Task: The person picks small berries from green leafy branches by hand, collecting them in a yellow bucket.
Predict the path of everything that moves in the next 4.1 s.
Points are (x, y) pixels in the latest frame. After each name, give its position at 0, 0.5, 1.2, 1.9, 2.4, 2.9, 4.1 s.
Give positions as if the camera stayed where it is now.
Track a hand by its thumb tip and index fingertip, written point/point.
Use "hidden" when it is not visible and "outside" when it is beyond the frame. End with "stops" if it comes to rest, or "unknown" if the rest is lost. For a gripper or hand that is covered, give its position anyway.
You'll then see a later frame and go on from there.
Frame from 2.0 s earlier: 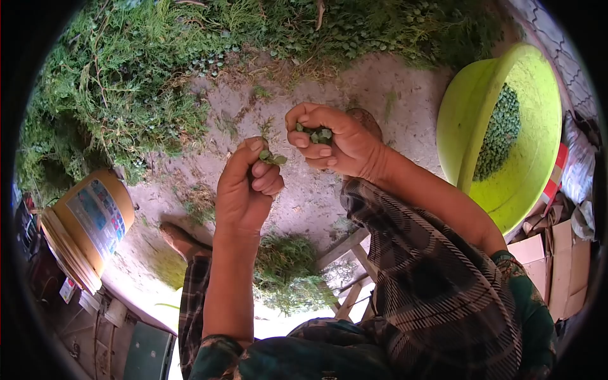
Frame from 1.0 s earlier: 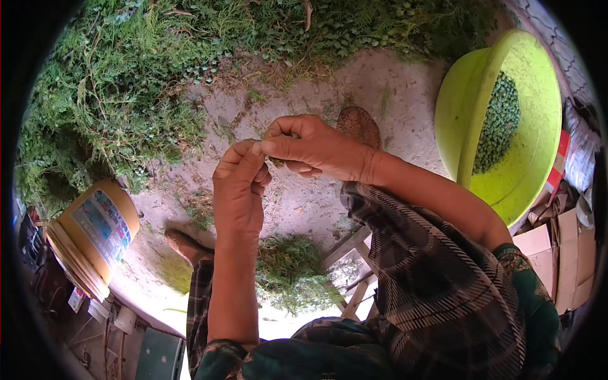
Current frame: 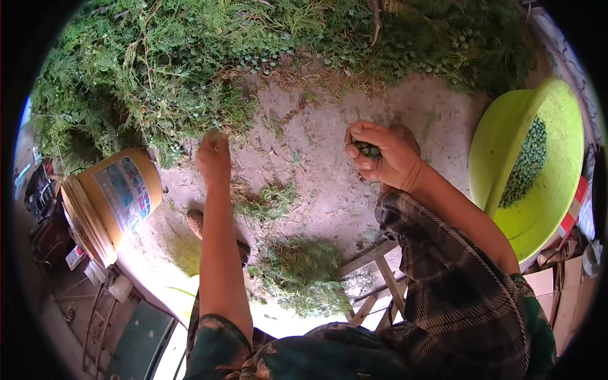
handful of green berries: (367, 149) (358, 153) (360, 155) (359, 156) (351, 158) (347, 158) (317, 183)
left hand: (229, 139)/(225, 137) (225, 138)/(226, 132) (259, 130)/(256, 124) (226, 118)/(223, 114) (305, 147)/(300, 137) (355, 164)/(361, 151) (446, 136)/(429, 130)
right hand: (358, 132)/(353, 139) (350, 134)/(340, 143) (345, 130)/(344, 148) (348, 142)/(343, 151) (343, 136)/(335, 151) (336, 135)/(327, 147) (295, 176)/(307, 188)

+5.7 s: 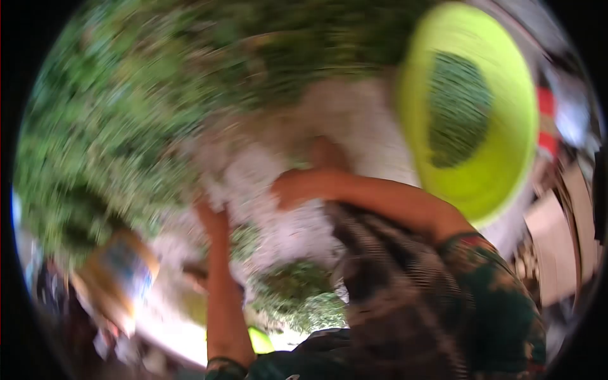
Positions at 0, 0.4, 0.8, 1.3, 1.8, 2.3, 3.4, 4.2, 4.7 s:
handful of green berries: hidden hidden hidden hidden (276, 188) (282, 188) (257, 198) hidden hidden
fan-shaped cypress sprig: hidden hidden hidden (176, 177) (176, 177) (209, 195) stops
left hand: (221, 205)/(202, 191) (200, 211)/(190, 206) (196, 203)/(196, 200) (183, 183)/(180, 179) (198, 187)/(189, 184) (215, 211)/(215, 208) (227, 209)/(226, 200) (250, 209)/(247, 199) (265, 207)/(259, 199)
right hand: (280, 210)/(277, 203) (277, 201)/(277, 195) (274, 195)/(275, 192) (273, 193)/(274, 190) (264, 176)/(268, 191) (271, 178)/(275, 190) (250, 185)/(250, 200) (268, 184)/(271, 186) (264, 178)/(269, 191)

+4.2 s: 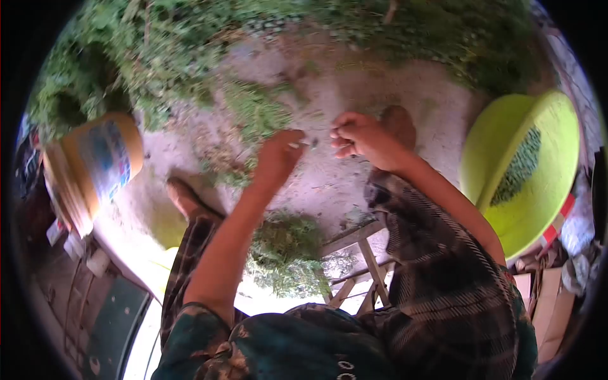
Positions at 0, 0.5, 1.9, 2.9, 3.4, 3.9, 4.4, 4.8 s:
fan-shaped cypress sprig: (255, 108) (255, 108) (267, 127) hidden hidden hidden hidden hidden
yellow-green cypress sprig: hidden hidden hidden hidden (240, 48) (253, 73) (253, 73) (250, 69)
clump of cypress clippings: (261, 165) (261, 165) (277, 151) (288, 215) (276, 202) stops
left hand: (297, 141)/(300, 129) (331, 148)/(327, 136) (260, 130)/(251, 115) (270, 190)/(262, 171) (239, 74)/(232, 69) (246, 110)/(241, 100) (241, 84)/(233, 95) (260, 96)/(250, 96)
right hand: (340, 125)/(338, 129) (341, 117)/(336, 133) (342, 128)/(347, 142) (343, 132)/(342, 149) (344, 131)/(343, 148) (343, 129)/(341, 143) stops

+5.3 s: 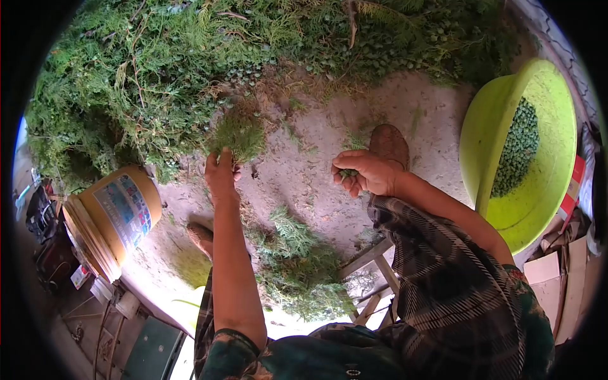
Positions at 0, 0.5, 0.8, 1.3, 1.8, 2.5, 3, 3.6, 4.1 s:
handful of green berries: (348, 173) (346, 163) (344, 157) (341, 145) (349, 132) (336, 159) (336, 169) hidden hidden
yellow-green cypress sprig: (238, 135) (243, 153) (271, 148) (283, 152) (303, 166) (353, 250) stops
left hand: (229, 151)/(222, 147) (234, 153)/(241, 144) (242, 150)/(256, 136) (272, 169)/(270, 162) (291, 202)/(300, 194) (246, 155)/(241, 151) (233, 146)/(229, 143) (269, 175)/(269, 176) (239, 134)/(236, 129)
right hand: (335, 159)/(336, 172) (320, 145)/(314, 153) (312, 132)/(301, 145) (333, 126)/(327, 138) (337, 103)/(335, 128) (327, 145)/(321, 150) (324, 153)/(324, 170) (341, 188)/(342, 181) (338, 190)/(338, 186)

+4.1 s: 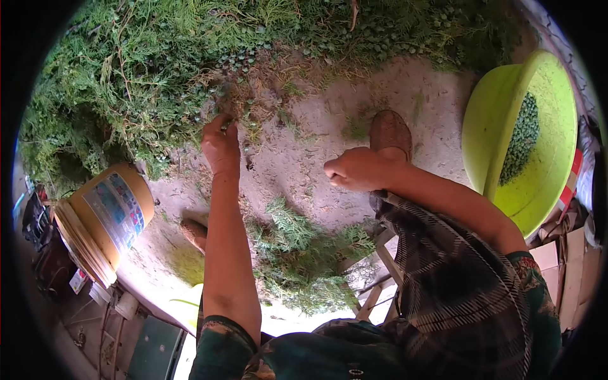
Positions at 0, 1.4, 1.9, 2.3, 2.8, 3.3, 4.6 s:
dry brown sprig: hidden hidden (254, 104) (249, 101) (277, 76) hidden hidden
left hand: (232, 123)/(228, 118) (250, 102)/(248, 95) (271, 134)/(270, 130) (252, 126)/(248, 121) (277, 101)/(278, 96) (286, 148)/(282, 143) (224, 124)/(222, 121)
right hand: (339, 179)/(338, 175) (402, 111)/(387, 143) (340, 122)/(328, 138) (334, 137)/(329, 139) (339, 135)/(332, 136) (340, 125)/(333, 138) (333, 134)/(325, 146)

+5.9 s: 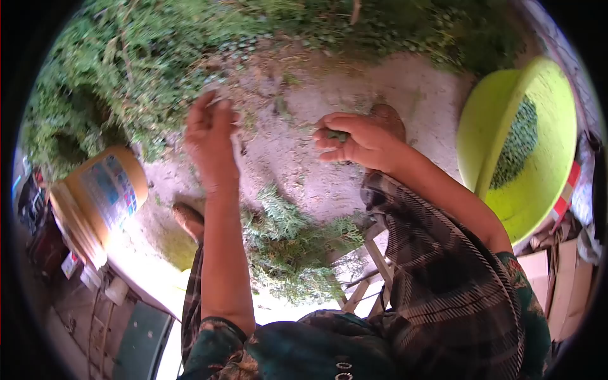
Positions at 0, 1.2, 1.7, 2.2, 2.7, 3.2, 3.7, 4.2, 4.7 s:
small berry cluster: hidden hidden hidden hidden hidden (212, 79) (215, 85) (294, 136) hidden
left hand: (230, 101)/(230, 96) (272, 145)/(277, 142) (275, 151)/(278, 150) (275, 196)/(289, 178) (258, 214)/(257, 216) (218, 85)/(210, 79) (218, 90)/(220, 89) (285, 118)/(284, 114) (237, 67)/(231, 65)
right hand: (328, 117)/(320, 126) (515, 121)/(510, 114) (404, 102)/(362, 104) (362, 100)/(336, 109) (344, 123)/(333, 131) (333, 142)/(334, 142) (331, 130)/(329, 132) (296, 125)/(292, 131) (315, 122)/(312, 136)

